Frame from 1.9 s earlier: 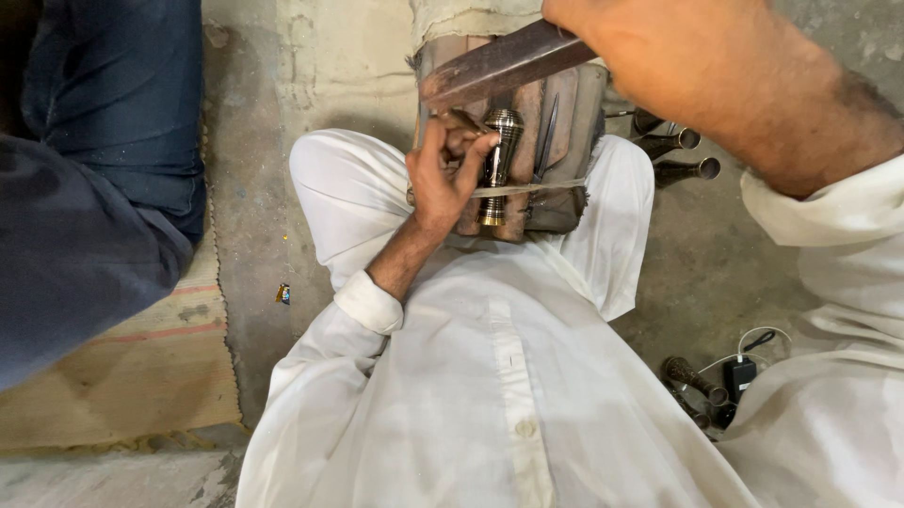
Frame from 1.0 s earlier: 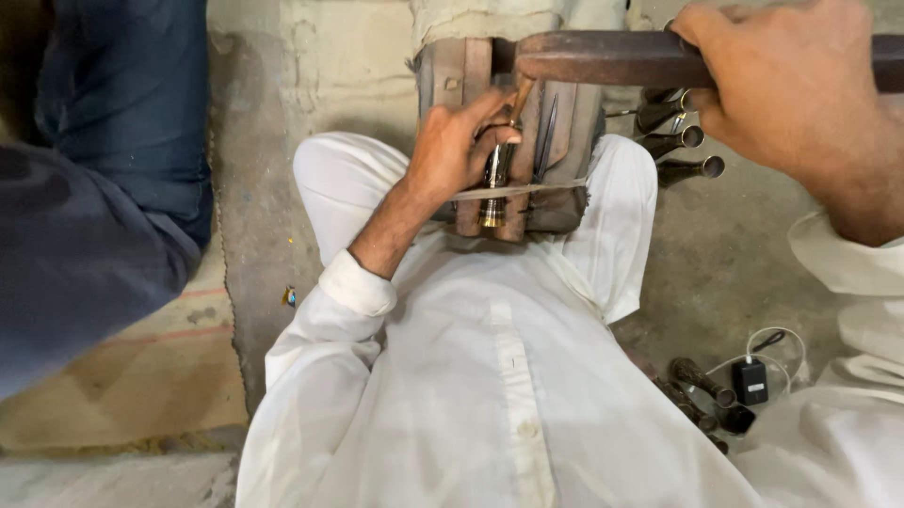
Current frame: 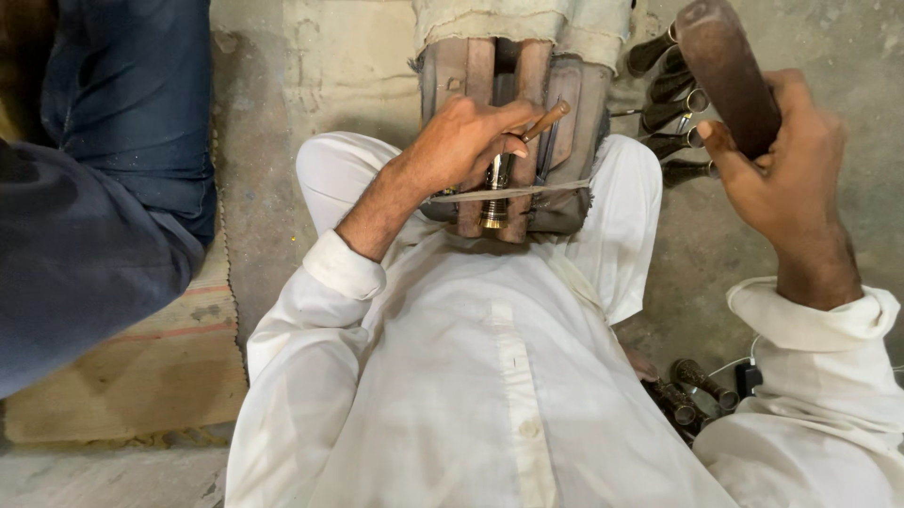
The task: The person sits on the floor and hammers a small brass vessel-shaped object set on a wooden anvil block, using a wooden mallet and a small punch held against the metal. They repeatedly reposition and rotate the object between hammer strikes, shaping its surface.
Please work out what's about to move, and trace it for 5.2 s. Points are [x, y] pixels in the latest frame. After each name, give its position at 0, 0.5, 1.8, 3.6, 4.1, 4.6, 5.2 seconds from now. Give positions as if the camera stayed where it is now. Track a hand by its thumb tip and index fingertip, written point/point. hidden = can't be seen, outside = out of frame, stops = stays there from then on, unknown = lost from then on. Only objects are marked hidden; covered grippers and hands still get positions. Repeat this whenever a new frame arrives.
dark wooden mallet stick: [746, 102] [701, 148] [642, 151] hidden [546, 22] [622, 17] [689, 126]
small engraving punch: [541, 124] [545, 130] [554, 132] [470, 102] [464, 110] [455, 109] [537, 132]
left hand: [520, 144]/[536, 113] [517, 146]/[537, 122] [535, 154]/[545, 124] [502, 122]/[478, 110] [499, 127]/[473, 124] [490, 121]/[470, 107] [522, 153]/[528, 123]
right hand: [704, 128]/[739, 95] [696, 162]/[694, 124] [615, 173]/[638, 141] unknown

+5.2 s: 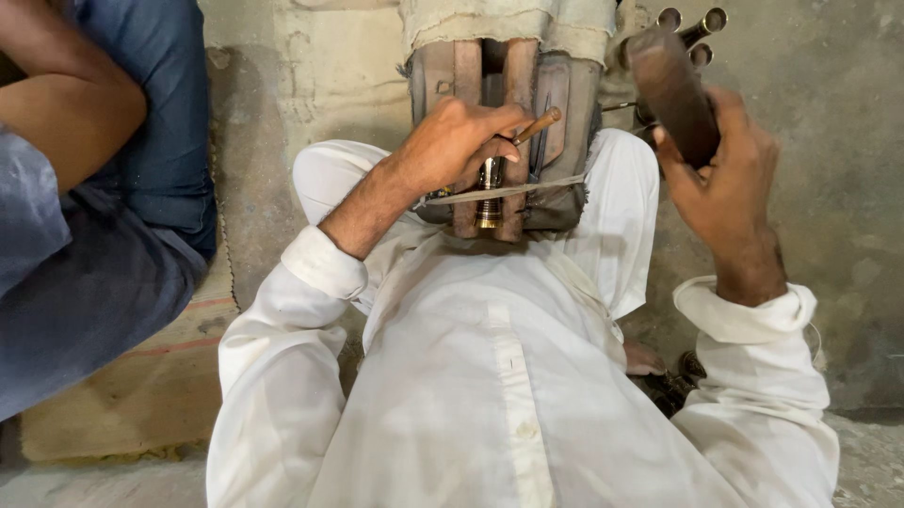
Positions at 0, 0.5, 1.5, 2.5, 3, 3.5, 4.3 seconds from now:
dark wooden mallet stick: [685, 116] [642, 160] [626, 106] [707, 102] [679, 115] [722, 124] [560, 116]
small engraving punch: [533, 130] [552, 133] [468, 120] [537, 118] [550, 123] [551, 134] [435, 92]
left hand: [519, 151]/[524, 122] [528, 154]/[539, 124] [490, 141]/[468, 133] [520, 143]/[519, 119] [530, 148]/[539, 116] [522, 149]/[541, 129] [459, 128]/[452, 94]
right hand: [659, 144]/[674, 112] [629, 177]/[651, 148] [616, 112]/[623, 78] [688, 115]/[689, 80] [665, 151]/[682, 123] [663, 159]/[695, 135] [525, 157]/[543, 130]

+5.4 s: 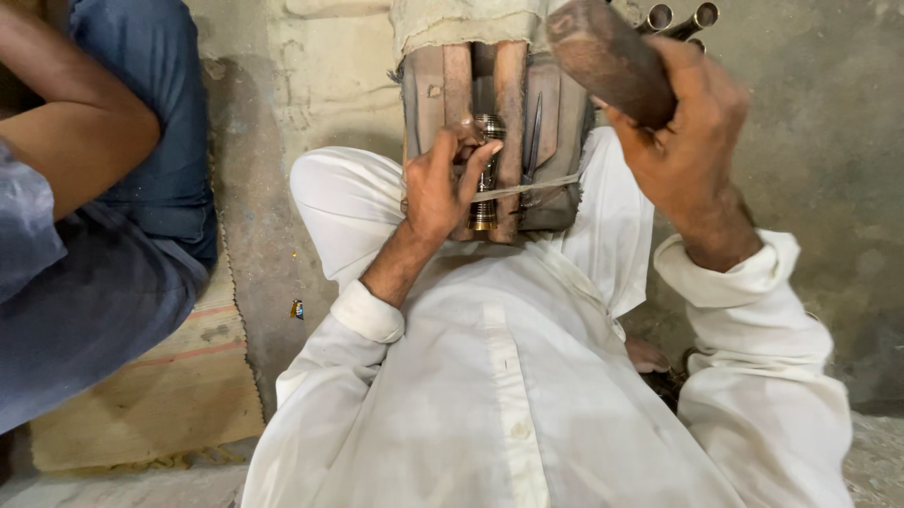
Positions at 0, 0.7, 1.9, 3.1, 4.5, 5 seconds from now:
dark wooden mallet stick: [633, 78] [609, 142] [666, 54] [528, 6] [565, 109] [612, 87]
small engraving punch: [470, 133] [508, 119] [493, 109] [457, 116] [430, 117] [468, 120]
left hand: [492, 148]/[470, 130] [504, 153]/[504, 112] [498, 136]/[493, 101] [494, 128]/[469, 125] [463, 146]/[448, 123] [488, 142]/[469, 126]
right hand: [593, 98]/[615, 59] [591, 170]/[591, 141] [648, 75]/[621, 25] [531, 21]/[515, 12] [538, 134]/[538, 118] [599, 101]/[611, 62]

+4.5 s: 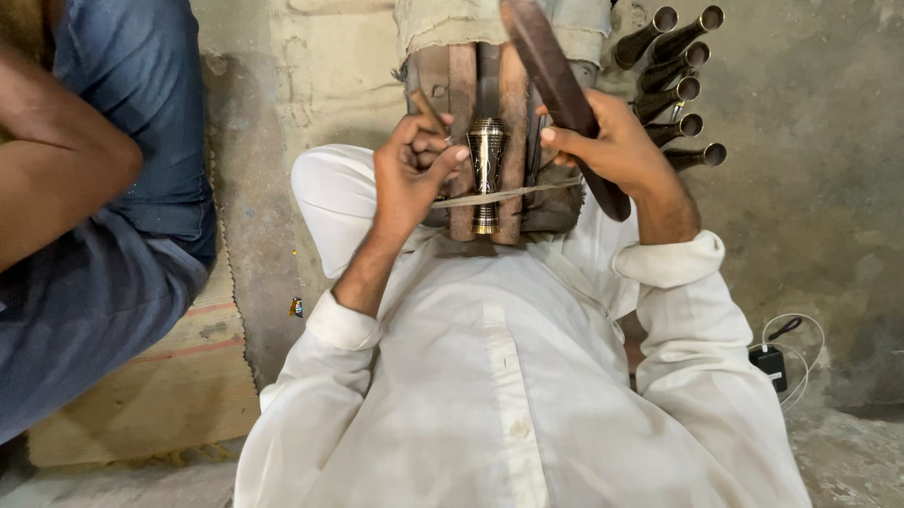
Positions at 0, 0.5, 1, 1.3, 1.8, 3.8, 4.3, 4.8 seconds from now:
dark wooden mallet stick: [568, 110] [615, 88] [613, 89] [612, 127] [675, 143] hidden [513, 16] [565, 13]
small engraving punch: [432, 116] [471, 120] [453, 101] [515, 113] [546, 130] [456, 104] [452, 116] [438, 121]
left hand: [464, 146]/[450, 122] [490, 142]/[471, 125] [479, 124]/[463, 105] [508, 145]/[503, 110] [526, 152]/[539, 123] [488, 125]/[466, 108] [489, 131]/[463, 132] [475, 131]/[455, 119]
right hand: [540, 135]/[540, 119] [602, 102]/[614, 63] [603, 136]/[617, 85] [600, 163]/[616, 121] [668, 154]/[678, 118] unknown

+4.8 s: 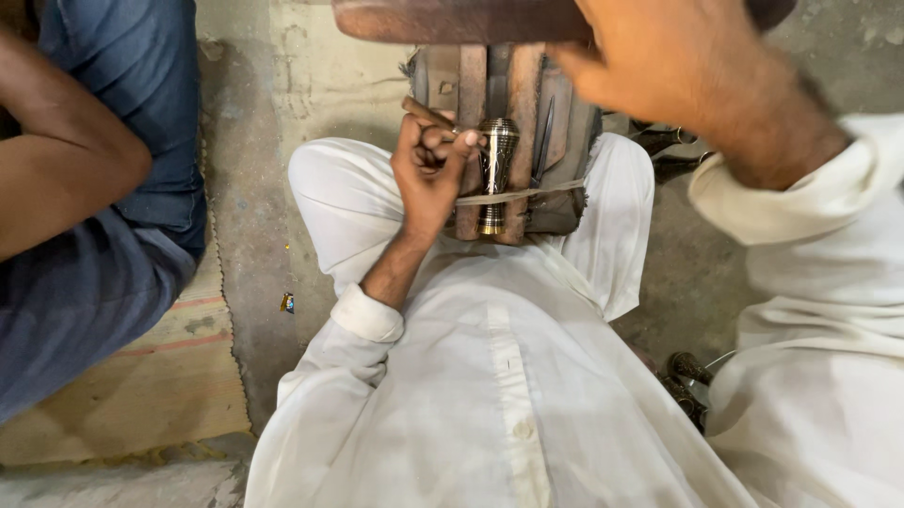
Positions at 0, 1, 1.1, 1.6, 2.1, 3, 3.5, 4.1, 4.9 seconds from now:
dark wooden mallet stick: [565, 17] [555, 106] [579, 117] [633, 124] [663, 135] [639, 156] [651, 162] [648, 150] [668, 39]
small engraving punch: [434, 119] [492, 95] [511, 102] [497, 118] [469, 123] [543, 127] [542, 133] [526, 124] [472, 102]
left hand: [471, 130]/[451, 117] [494, 135]/[489, 99] [508, 140]/[507, 103] [499, 144]/[483, 116] [482, 139]/[466, 120] [518, 150]/[527, 120] [514, 155]/[528, 125] [508, 147]/[512, 118] [486, 127]/[470, 113]
right hand: [557, 56]/[579, 9] [515, 134]/[513, 103] [552, 142]/[546, 111] [605, 149]/[631, 123] [642, 142]/[646, 108] [632, 174]/[652, 144] [622, 186]/[650, 159] [645, 163]/[658, 135] [638, 65]/[609, 11]

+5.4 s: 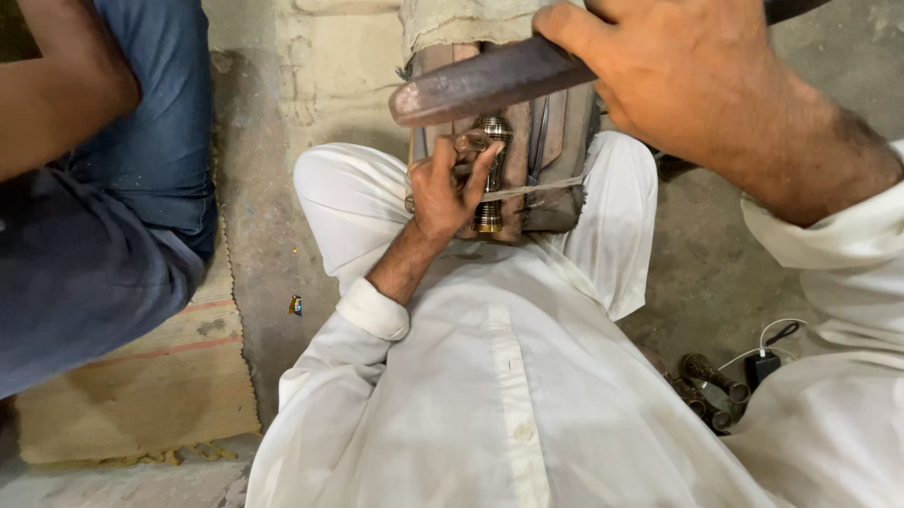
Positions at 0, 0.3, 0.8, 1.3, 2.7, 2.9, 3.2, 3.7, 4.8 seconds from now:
dark wooden mallet stick: [600, 51] [667, 70] [658, 101] [695, 136] [612, 36] [597, 19] [543, 78] [509, 104] [684, 145]
small engraving punch: [463, 141] [461, 149] [512, 112] [528, 135] [472, 106] [470, 112] [422, 109] [424, 121] [548, 123]
left hand: [496, 146]/[472, 146] [483, 143]/[463, 136] [513, 139]/[508, 105] [517, 153]/[520, 128] [500, 127]/[482, 107] [498, 125]/[480, 110] [454, 126]/[440, 104] [452, 152]/[443, 123] [525, 150]/[532, 122]
right hand: [605, 58]/[578, 41] [616, 76]/[595, 64] [646, 121]/[656, 81] [679, 141]/[681, 99] unknown

